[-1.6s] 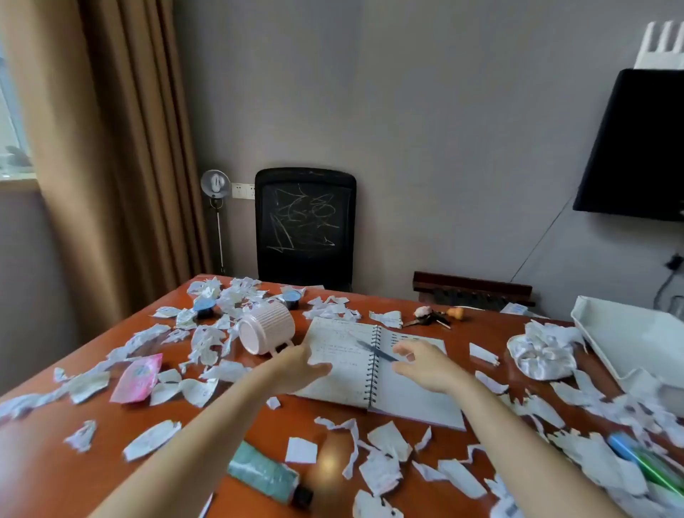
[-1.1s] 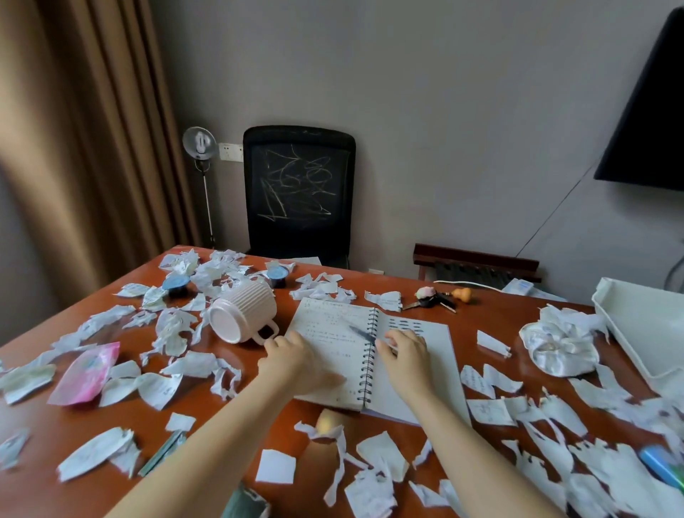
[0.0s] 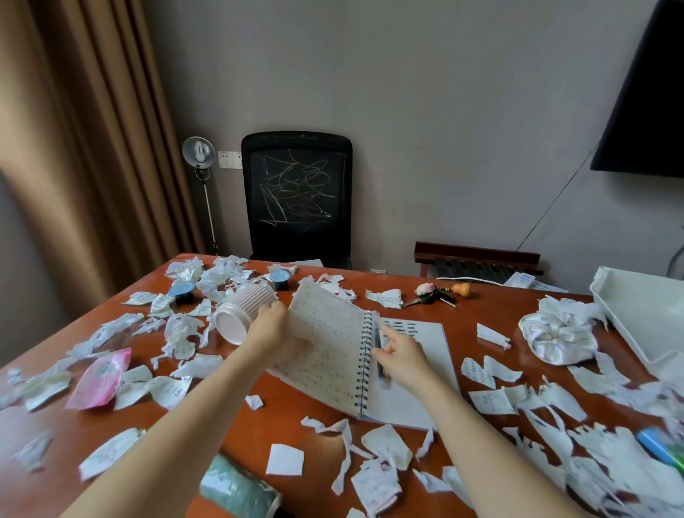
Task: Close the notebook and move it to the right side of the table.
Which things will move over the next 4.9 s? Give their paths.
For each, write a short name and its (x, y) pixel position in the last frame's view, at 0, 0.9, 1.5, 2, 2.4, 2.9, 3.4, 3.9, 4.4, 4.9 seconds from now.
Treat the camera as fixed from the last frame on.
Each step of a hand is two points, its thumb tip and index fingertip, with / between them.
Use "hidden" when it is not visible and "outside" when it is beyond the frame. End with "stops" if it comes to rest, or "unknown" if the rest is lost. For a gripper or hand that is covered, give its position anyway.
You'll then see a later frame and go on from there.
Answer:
spiral notebook: (363, 363) (338, 360) (356, 349) (353, 364) (351, 358) (347, 358) (348, 357) (353, 349) (361, 306) (418, 318)
dark pen: (378, 350) (336, 350) (348, 357) hidden hidden hidden hidden hidden hidden hidden
left hand: (309, 339)/(290, 313) (316, 273)/(321, 265) (332, 270)/(334, 257) (381, 295)/(370, 290) (395, 349)/(377, 331) (357, 359)/(305, 332) (353, 338)/(310, 310) (354, 339)/(332, 325) (364, 295)/(342, 279) (423, 309)/(389, 282)
right hand: (371, 347)/(376, 320) (333, 344)/(327, 338) (347, 351)/(340, 352) (357, 323)/(337, 336) (389, 323)/(369, 343) (375, 360)/(367, 351) (380, 356)/(371, 352) (384, 352)/(374, 349) (381, 300)/(390, 295) (433, 301)/(439, 288)

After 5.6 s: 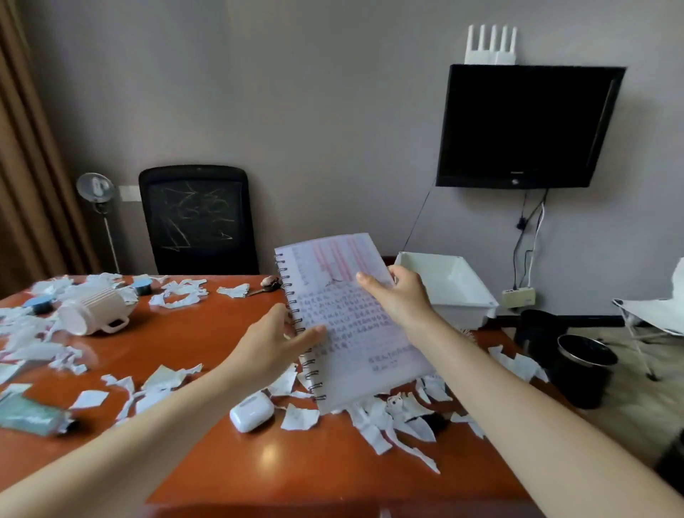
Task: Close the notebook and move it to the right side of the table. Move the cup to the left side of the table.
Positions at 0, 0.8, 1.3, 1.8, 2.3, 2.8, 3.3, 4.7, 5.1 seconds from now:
spiral notebook: (351, 318) (586, 361) (612, 382) (555, 375) (501, 381) (494, 374) (494, 374) hidden hidden
pale pink ribbed cup: (93, 310) (93, 310) (93, 310) (93, 310) (93, 310) (93, 310) (93, 310) (102, 321) (99, 313)
pink hairbrush: hidden (467, 338) (457, 346) (429, 341) (401, 337) (385, 341) (385, 341) hidden hidden
left hand: (325, 323)/(308, 317) (535, 393)/(508, 342) (543, 399)/(530, 371) (492, 387)/(481, 359) (439, 384)/(432, 359) (418, 369)/(425, 346) (311, 335)/(318, 324) (109, 288)/(95, 277) (99, 285)/(107, 282)
right hand: (356, 272)/(368, 283) (566, 319)/(598, 345) (606, 350)/(643, 372) (549, 343)/(572, 360) (503, 349)/(517, 363) (469, 328)/(468, 335) (336, 318)/(334, 321) (109, 300)/(115, 293) (104, 299)/(98, 298)

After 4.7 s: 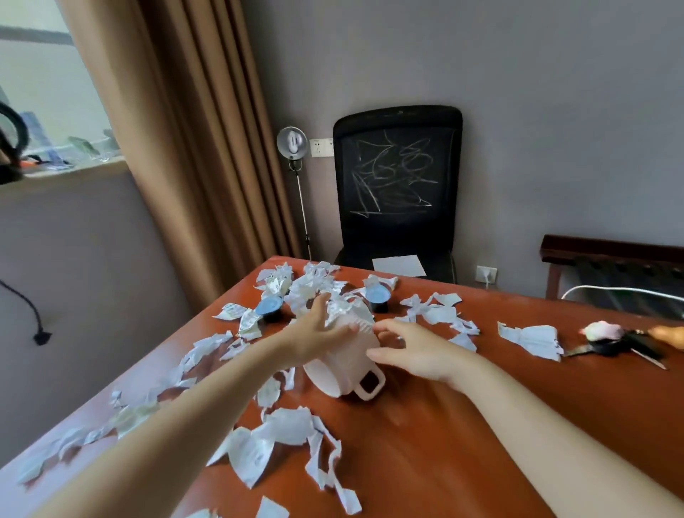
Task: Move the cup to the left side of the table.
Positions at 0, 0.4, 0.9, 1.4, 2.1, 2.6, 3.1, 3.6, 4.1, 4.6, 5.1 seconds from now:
pale pink ribbed cup: (344, 363) (339, 360) (335, 388) (333, 402) (342, 371) (185, 318) (141, 326) (159, 335) (181, 340) stops
left hand: (359, 322)/(332, 290) (350, 319)/(350, 304) (347, 362)/(341, 336) (344, 398)/(331, 365) (365, 379)/(340, 315) (209, 322)/(187, 274) (160, 329)/(143, 296) (181, 320)/(163, 297) (197, 326)/(167, 286) (194, 442)/(199, 415) (185, 433)/(183, 390)
right hand: (364, 347)/(362, 324) (357, 344)/(349, 340) (354, 361)/(359, 359) (353, 397)/(356, 335) (393, 352)/(392, 373) (235, 292)/(241, 306) (180, 304)/(175, 318) (188, 317)/(191, 330) (227, 325)/(230, 332) (289, 447)/(286, 440) outside

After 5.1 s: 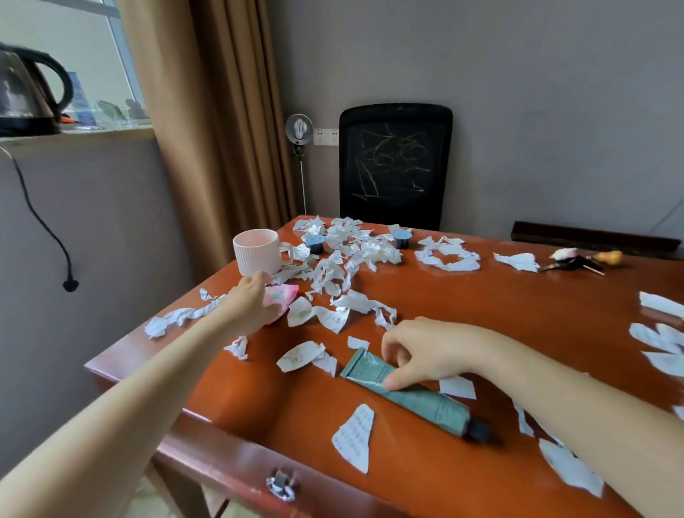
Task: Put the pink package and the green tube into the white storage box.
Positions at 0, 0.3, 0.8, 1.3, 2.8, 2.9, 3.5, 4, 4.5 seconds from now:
pink package: (280, 299) (280, 300) (287, 286) (363, 262) outside outside outside outside outside
green tube with black cap: (415, 396) (408, 391) (411, 377) (454, 317) outside outside outside outside outside
left hand: (280, 306)/(271, 282) (287, 298)/(268, 302) (284, 287)/(273, 293) (373, 268)/(361, 259) outside outside outside outside outside
right hand: (376, 382)/(377, 357) (378, 402)/(381, 359) (381, 370)/(392, 358) (432, 282)/(420, 282) outside outside outside outside outside

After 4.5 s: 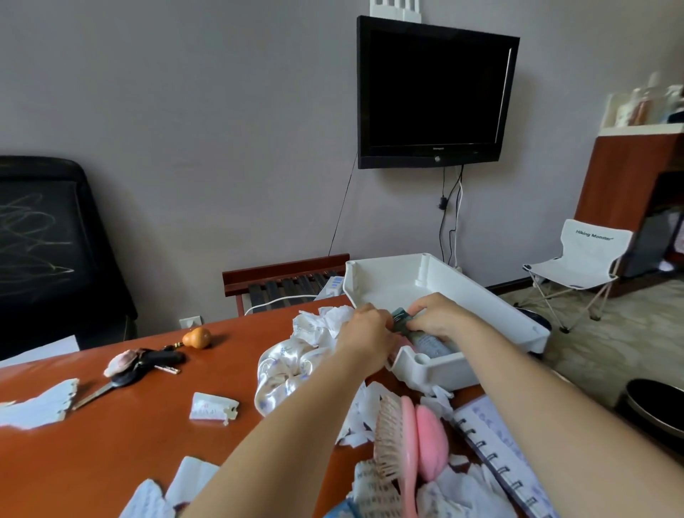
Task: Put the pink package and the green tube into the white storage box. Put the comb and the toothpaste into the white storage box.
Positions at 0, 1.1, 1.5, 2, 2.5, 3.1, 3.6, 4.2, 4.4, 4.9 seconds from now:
pink hairbrush: (409, 446) (410, 447) (407, 436) (397, 431) (399, 437) (422, 328) (451, 265) (467, 309) (464, 316) (463, 319)
green and blue toothpaste pack: (341, 511) (341, 511) outside outside (373, 515) (313, 377) (386, 297) (451, 338) stops
left hand: (399, 329)/(389, 322) (352, 510)/(337, 478) outside/(326, 498) outside/(332, 487) outside/(337, 487) (310, 349)/(296, 343) (390, 268)/(368, 267) (446, 309)/(432, 307) (446, 321)/(432, 322) (428, 305)/(425, 305)
right hand: (405, 328)/(406, 320) (394, 441)/(395, 414) (386, 446)/(396, 406) (356, 453)/(374, 385) (362, 450)/(376, 397) (397, 316)/(402, 272) (430, 258)/(438, 227) (455, 318)/(443, 287) (455, 328)/(439, 295) (451, 304)/(438, 289)

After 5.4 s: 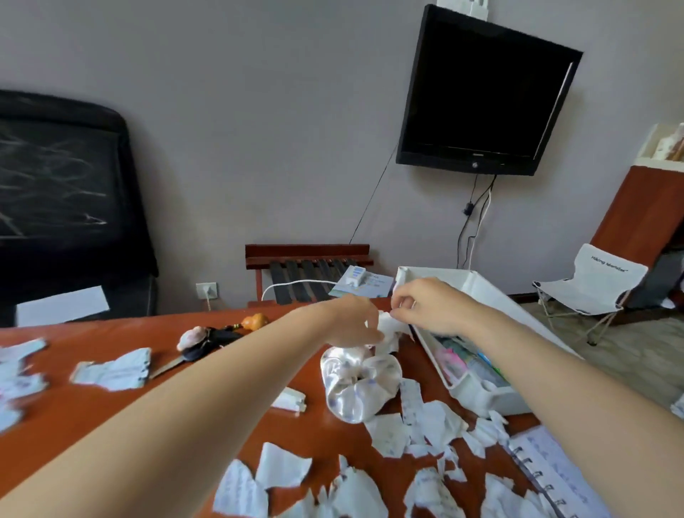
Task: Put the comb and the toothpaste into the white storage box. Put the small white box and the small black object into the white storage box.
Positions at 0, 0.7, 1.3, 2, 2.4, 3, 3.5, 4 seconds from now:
small white earbud case: outside outside outside outside outside outside (459, 350) (439, 320)
small black key fob: outside outside outside outside outside (613, 436) (560, 309) (469, 296)
left hand: (383, 332)/(374, 331) (312, 487)/(306, 459) outside outside outside outside/(414, 514) (476, 337)/(451, 322) (446, 313)/(432, 306)
right hand: (390, 312)/(394, 316) (379, 439)/(366, 418) outside outside outside (625, 434)/(608, 432) (561, 300)/(567, 297) (464, 286)/(466, 288)

